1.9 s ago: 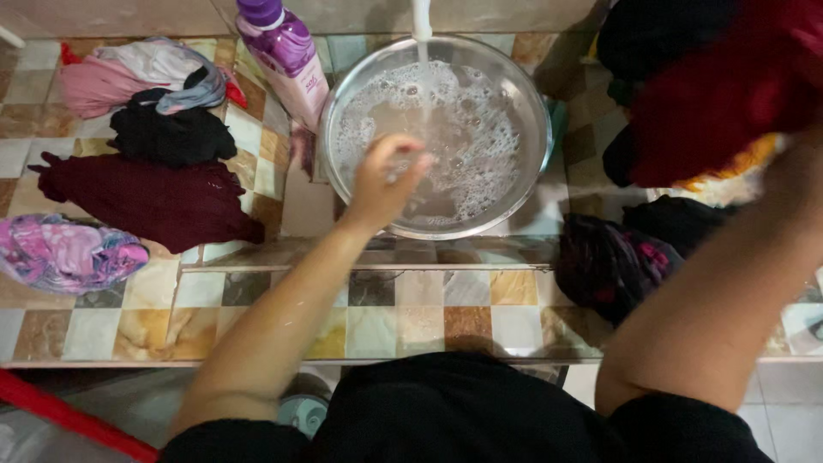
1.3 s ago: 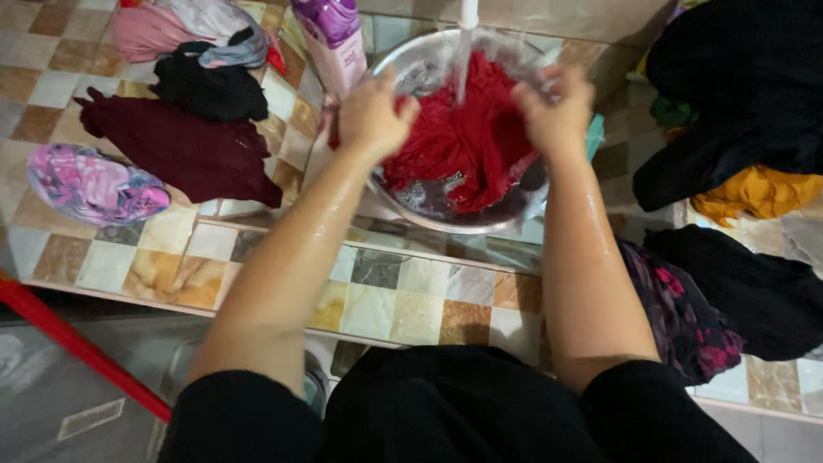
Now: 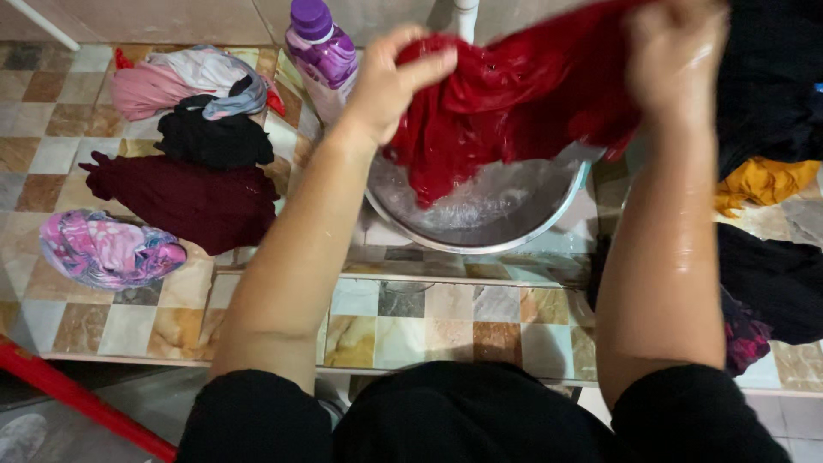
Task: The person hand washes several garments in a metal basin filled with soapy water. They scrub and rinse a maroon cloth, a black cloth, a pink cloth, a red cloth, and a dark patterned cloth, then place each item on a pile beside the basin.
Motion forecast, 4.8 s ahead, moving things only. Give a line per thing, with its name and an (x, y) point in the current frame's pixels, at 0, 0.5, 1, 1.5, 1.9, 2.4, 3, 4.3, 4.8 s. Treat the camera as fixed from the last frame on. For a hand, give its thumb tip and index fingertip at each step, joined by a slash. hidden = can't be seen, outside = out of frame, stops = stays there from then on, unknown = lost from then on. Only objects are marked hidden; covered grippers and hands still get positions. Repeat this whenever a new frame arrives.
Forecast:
red garment: (508, 96) (486, 170) (469, 178) (463, 165) (462, 163) (453, 155) (461, 165) (476, 158) (462, 146)
left hand: (451, 62)/(453, 45) (464, 114)/(483, 73) (428, 158)/(419, 145) (453, 82)/(467, 93) (446, 128)/(424, 105) (427, 78)/(434, 72) (449, 164)/(437, 134) (454, 96)/(441, 93) (450, 168)/(441, 144)
right hand: (647, 36)/(642, 47) (486, 119)/(472, 102) (476, 130)/(476, 124) (468, 71)/(469, 80) (487, 87)/(504, 83) (458, 97)/(460, 91) (452, 143)/(477, 110) (535, 81)/(542, 77) (506, 143)/(511, 126)

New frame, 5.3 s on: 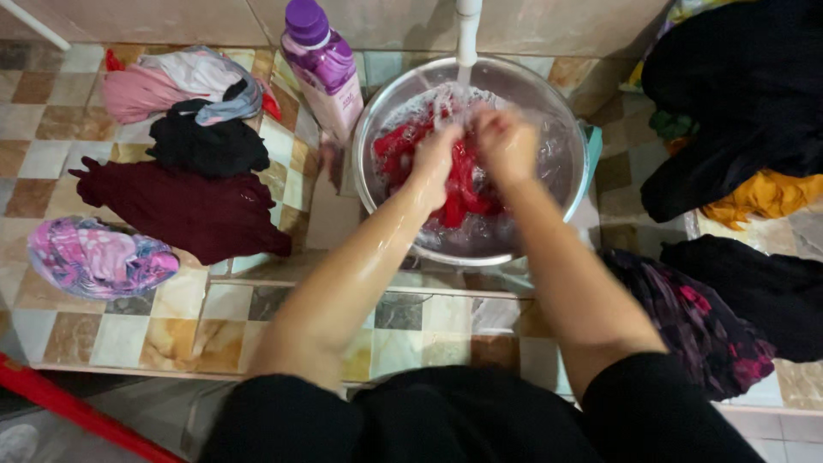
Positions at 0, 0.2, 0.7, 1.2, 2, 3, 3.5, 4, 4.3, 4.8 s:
red garment: (453, 170) (480, 184) (502, 130) (462, 161) (453, 153) (477, 147) (464, 158) (458, 162) (453, 131) (468, 159)
left hand: (457, 132)/(464, 134) (488, 145)/(479, 109) (475, 73)/(476, 47) (418, 190)/(440, 145) (437, 103)/(431, 110) (404, 121)/(408, 124) (435, 157)/(425, 162) (387, 131)/(381, 133) (359, 87)/(364, 98) (439, 170)/(434, 172)
right hand: (484, 110)/(486, 121) (512, 87)/(523, 76) (599, 60)/(613, 31) (492, 180)/(475, 156) (478, 190)/(487, 139) (562, 110)/(562, 98) (495, 156)/(511, 121) (526, 127)/(527, 117) (537, 79)/(550, 56) (486, 166)/(490, 141)

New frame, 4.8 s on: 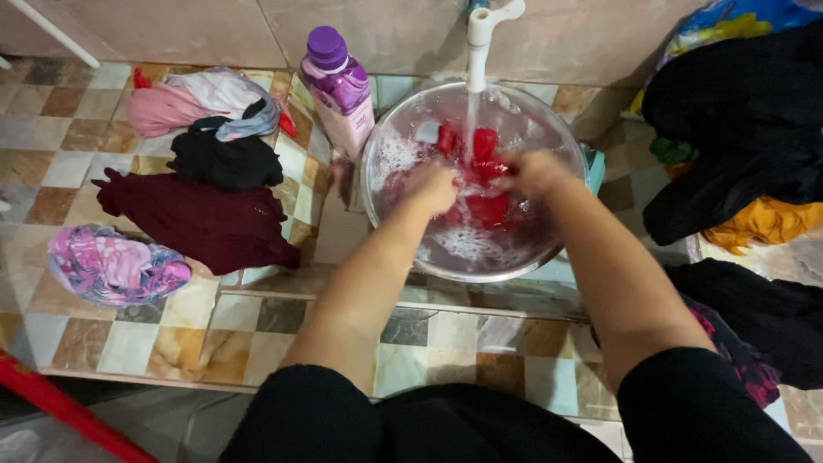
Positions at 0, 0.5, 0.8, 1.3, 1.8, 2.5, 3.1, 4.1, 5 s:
red garment: (478, 180) (472, 171) (468, 181) (481, 202) (467, 191) (461, 199) (497, 160) (466, 145) (454, 159)
left hand: (450, 190)/(445, 191) (457, 135)/(479, 143) (464, 128)/(485, 146) (452, 179)/(450, 172) (471, 129)/(480, 136) (465, 164)/(465, 163) (461, 221)/(444, 209) (427, 100)/(421, 97) (406, 98)/(419, 100)
right hand: (495, 187)/(499, 163) (482, 111)/(479, 115) (494, 121)/(495, 125) (501, 169)/(509, 168) (478, 113)/(482, 129) (491, 156)/(498, 151) (597, 10)/(595, 23) (522, 75)/(522, 60) (494, 144)/(496, 116)

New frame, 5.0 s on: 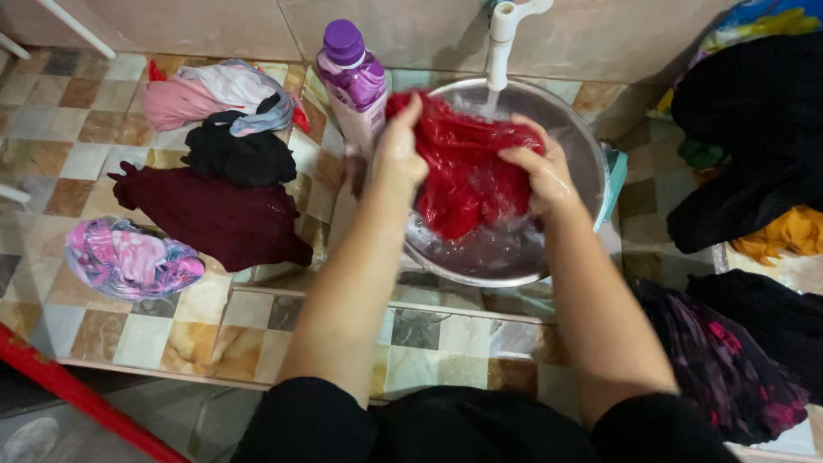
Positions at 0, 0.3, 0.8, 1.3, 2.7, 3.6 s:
red garment: (465, 165) (472, 176) (473, 175) (465, 171) (466, 167) (508, 166)
left hand: (418, 100)/(432, 102) (455, 118)/(477, 126) (478, 161)/(463, 147) (458, 105)/(472, 113) (444, 109)/(470, 117) (443, 205)/(436, 179)
right hand: (507, 152)/(511, 122) (477, 125)/(479, 126) (501, 116)/(526, 120) (501, 123)/(511, 108) (490, 115)/(498, 139) (581, 125)/(610, 87)

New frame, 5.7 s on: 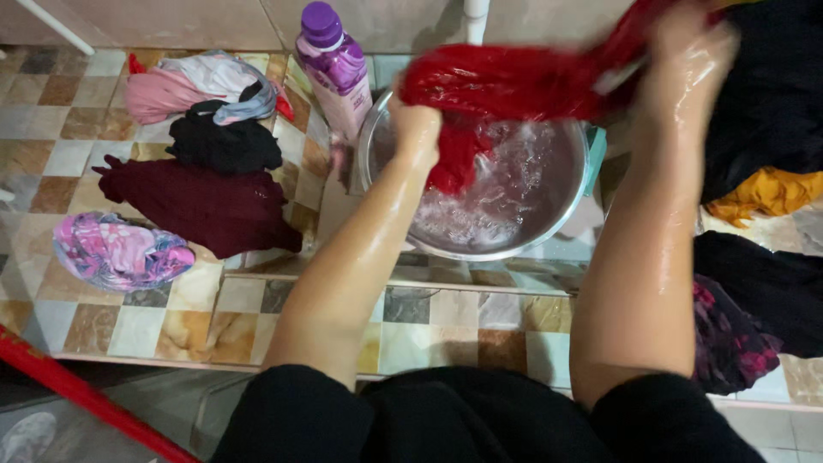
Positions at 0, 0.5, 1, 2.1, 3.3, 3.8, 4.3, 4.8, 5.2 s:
red garment: (502, 87) (456, 108) (508, 99) (463, 122) (310, 194) (147, 138) stops
dark garment with pink floral pattern: (730, 334) (730, 334) (730, 334) (730, 334) (730, 334) (730, 334) (661, 335) (533, 170) (472, 188)
left hand: (436, 80)/(427, 66) (430, 119)/(433, 110) (441, 83)/(474, 73) (441, 90)/(463, 98) (235, 162)/(264, 157) (212, 146)/(154, 106) (396, 196)/(391, 150) (482, 146)/(488, 140) (460, 170)/(439, 136)
right hand: (610, 40)/outside (500, 109)/(501, 100) (539, 95)/(518, 83) (472, 99)/(493, 98) (386, 194)/(384, 190) (502, 239)/(504, 212) (626, 301)/(642, 274) (606, 88)/(625, 63) (460, 169)/(465, 118)

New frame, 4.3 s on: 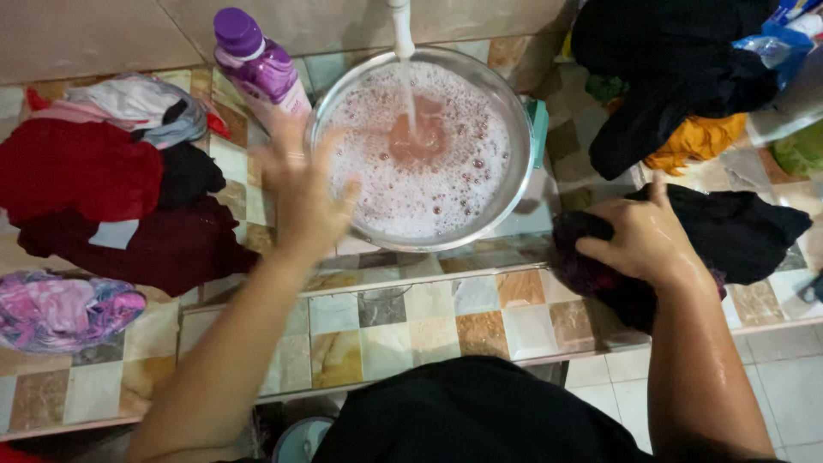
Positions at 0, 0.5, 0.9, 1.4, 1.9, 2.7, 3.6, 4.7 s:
dark garment with pink floral pattern: (617, 270) (479, 133) (427, 168) (416, 146) (398, 155) (417, 179) (411, 163) (421, 157)
left hand: (352, 182)/(338, 136) (428, 122)/(434, 116) (412, 152)/(386, 121) (367, 61)/(389, 79) (344, 116)/(373, 98) (403, 134)/(388, 123) (401, 93)/(406, 98) (414, 112)/(405, 103)
right hand: (584, 249)/(594, 222) (534, 49)/(548, 23) (412, 151)/(409, 100) (431, 81)/(425, 94) (437, 161)/(423, 145) (429, 117)/(426, 102) (419, 81)/(427, 80) (472, 169)/(466, 151)

